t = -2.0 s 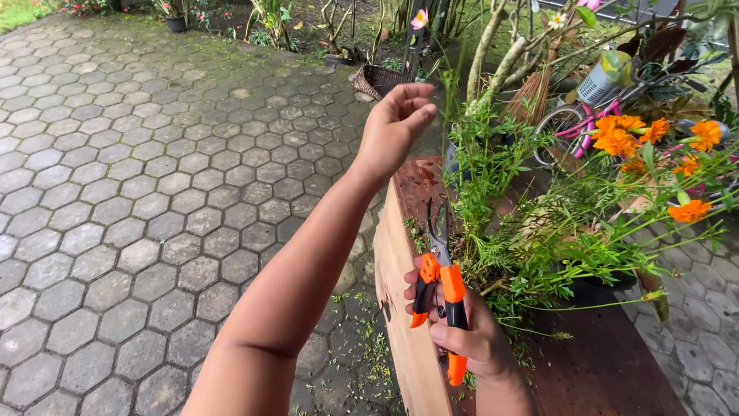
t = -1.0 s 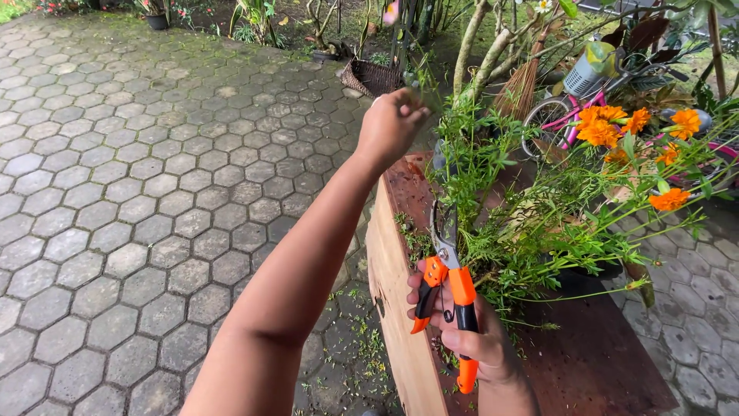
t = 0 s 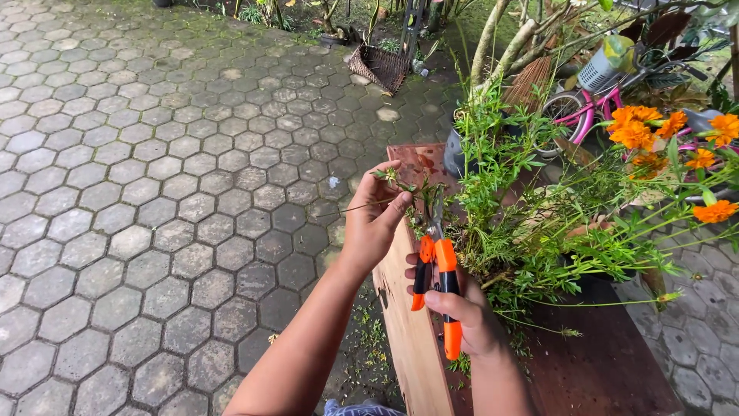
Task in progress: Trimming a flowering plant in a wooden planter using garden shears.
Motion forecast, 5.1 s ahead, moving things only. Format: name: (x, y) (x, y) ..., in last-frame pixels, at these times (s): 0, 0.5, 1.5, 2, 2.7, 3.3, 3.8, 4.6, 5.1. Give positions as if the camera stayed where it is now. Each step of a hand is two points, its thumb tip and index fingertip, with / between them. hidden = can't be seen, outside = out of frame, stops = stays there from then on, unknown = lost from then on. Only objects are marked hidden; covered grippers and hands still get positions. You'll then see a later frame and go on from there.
orange and black garden shears: (439, 254) (437, 243) (422, 236) (422, 244) (422, 238) (414, 238) (430, 245) (410, 236) (418, 230)
thin leafy plant sprig: (406, 191) (404, 190) (397, 187) (391, 182) (390, 187) (401, 180) (410, 164) (412, 168) hidden
left hand: (409, 194)/(399, 165) (411, 194)/(399, 163) (401, 190)/(381, 161) (394, 186)/(392, 183) (389, 189)/(393, 184) (395, 184)/(398, 173) (386, 164)/(406, 160) (364, 160)/(389, 147) (383, 178)/(396, 152)
right hand: (431, 298)/(416, 253) (423, 274)/(422, 246) (403, 269)/(409, 241) (407, 279)/(407, 251) (402, 266)/(408, 242) (387, 267)/(412, 223) (410, 282)/(410, 249) (402, 275)/(390, 239) (410, 264)/(399, 240)

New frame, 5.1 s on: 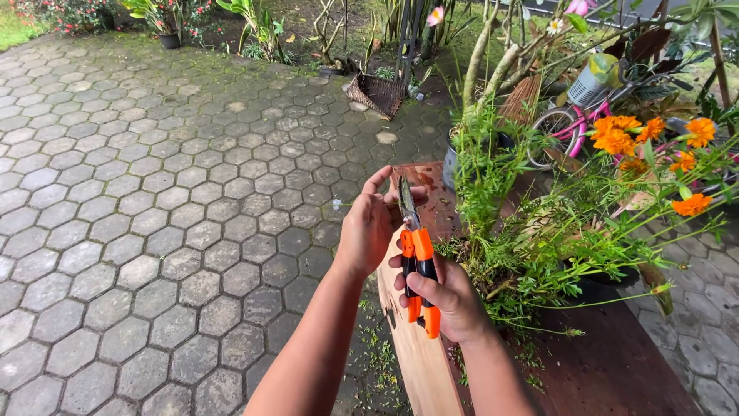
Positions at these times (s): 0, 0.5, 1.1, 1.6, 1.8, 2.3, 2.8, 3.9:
orange and black garden shears: (417, 245) (454, 249) (452, 232) (449, 224) (448, 219) (454, 219) (459, 246) (461, 246)
left hand: (381, 198)/(392, 173) (401, 185)/(383, 183) (471, 300)/(431, 240) (463, 281)/(442, 235) (462, 273)/(444, 229) (461, 275)/(444, 235) (461, 308)/(441, 255) (480, 307)/(431, 233)
right hand: (412, 278)/(400, 256) (462, 272)/(429, 248) (435, 276)/(433, 249) (433, 240)/(437, 239) (431, 235)/(436, 236) (438, 235)/(444, 240) (443, 259)/(443, 258) (454, 255)/(430, 238)

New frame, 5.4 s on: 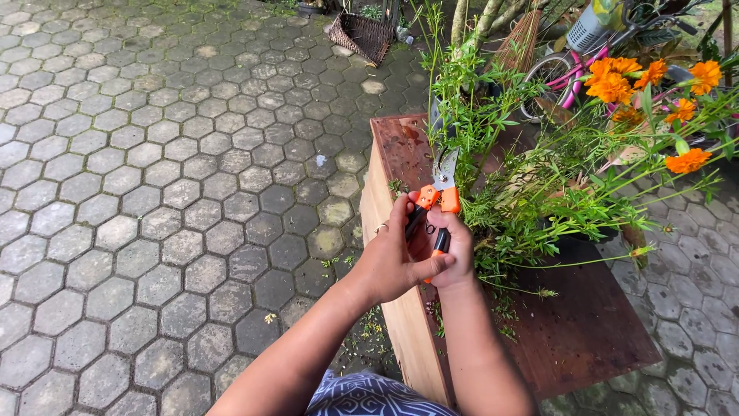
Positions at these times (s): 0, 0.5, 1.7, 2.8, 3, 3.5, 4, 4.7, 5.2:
orange and black garden shears: (440, 200) (438, 209) (445, 194) (433, 217) (434, 217) (442, 195) stops
left hand: (462, 259)/(412, 185) (441, 264)/(409, 207) (450, 248)/(414, 189) (446, 285)/(399, 210) (445, 286)/(398, 211) (453, 258)/(409, 186) (438, 258)/(409, 199) (448, 263)/(411, 196) (442, 254)/(413, 198)
right hand: (432, 213)/(411, 196) (426, 222)/(419, 212) (434, 210)/(424, 190) (428, 231)/(426, 223) (427, 231)/(429, 226) (440, 206)/(422, 191) (427, 226)/(421, 207) (437, 212)/(416, 196) (430, 217)/(423, 201)

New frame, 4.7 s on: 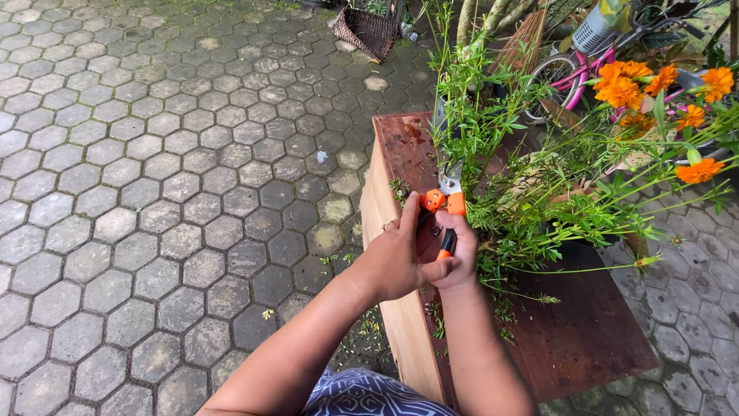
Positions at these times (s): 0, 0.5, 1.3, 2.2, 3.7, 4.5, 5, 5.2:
orange and black garden shears: (446, 202) (446, 199) (444, 199) (416, 241) (440, 70) (449, 50) (448, 82) (452, 78)
left hand: (453, 264)/(415, 196) (446, 256)/(418, 198) (454, 257)/(415, 195) (430, 310)/(382, 234) (493, 140)/(417, 87) (500, 98)/(433, 64) (512, 151)/(425, 92) (513, 143)/(427, 86)
right hand: (442, 212)/(420, 196) (434, 217)/(427, 201) (441, 207)/(421, 197) (399, 257)/(394, 261) (482, 82)/(404, 91) (488, 53)/(437, 89) (491, 99)/(415, 101) (497, 97)/(421, 92)

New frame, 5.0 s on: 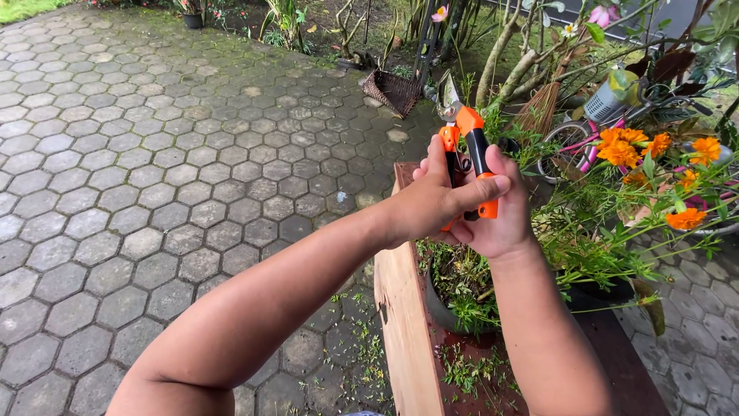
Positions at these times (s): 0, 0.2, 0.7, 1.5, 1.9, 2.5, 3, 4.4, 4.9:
orange and black garden shears: (461, 132) (464, 129) (464, 121) (455, 142) (465, 143) (464, 136) (454, 168) (553, 305) (567, 287)
left hand: (512, 188)/(441, 140) (513, 182)/(443, 135) (503, 170)/(442, 134) (495, 191)/(435, 148) (507, 196)/(446, 153) (498, 189)/(446, 141) (488, 219)/(431, 172) (523, 384)/(533, 297) (534, 360)/(539, 275)
right hand: (497, 147)/(432, 146) (502, 146)/(438, 139) (493, 136)/(442, 133) (489, 160)/(431, 157) (503, 166)/(439, 155) (488, 144)/(438, 155) (484, 187)/(429, 178) (538, 342)/(524, 300) (560, 312)/(526, 275)

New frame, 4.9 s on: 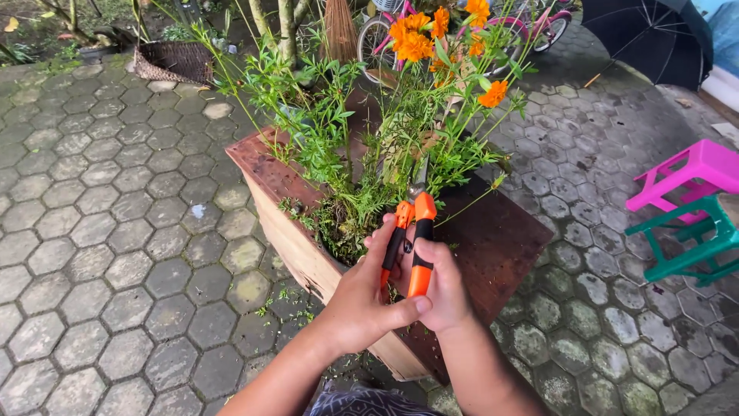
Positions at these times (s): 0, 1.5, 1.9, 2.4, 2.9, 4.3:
orange and black garden shears: (416, 215) (384, 163) (388, 157) (377, 154) (380, 133) (388, 134)
left hand: (421, 304)/(391, 217) (405, 237)/(379, 170) (392, 235)/(373, 170) (403, 236)/(372, 155) (397, 190)/(375, 140) (391, 197)/(370, 137)
right hand: (421, 242)/(383, 219) (390, 167)/(360, 188) (393, 177)/(372, 174) (388, 168)/(361, 169) (390, 140)/(355, 152) (401, 143)/(367, 145)

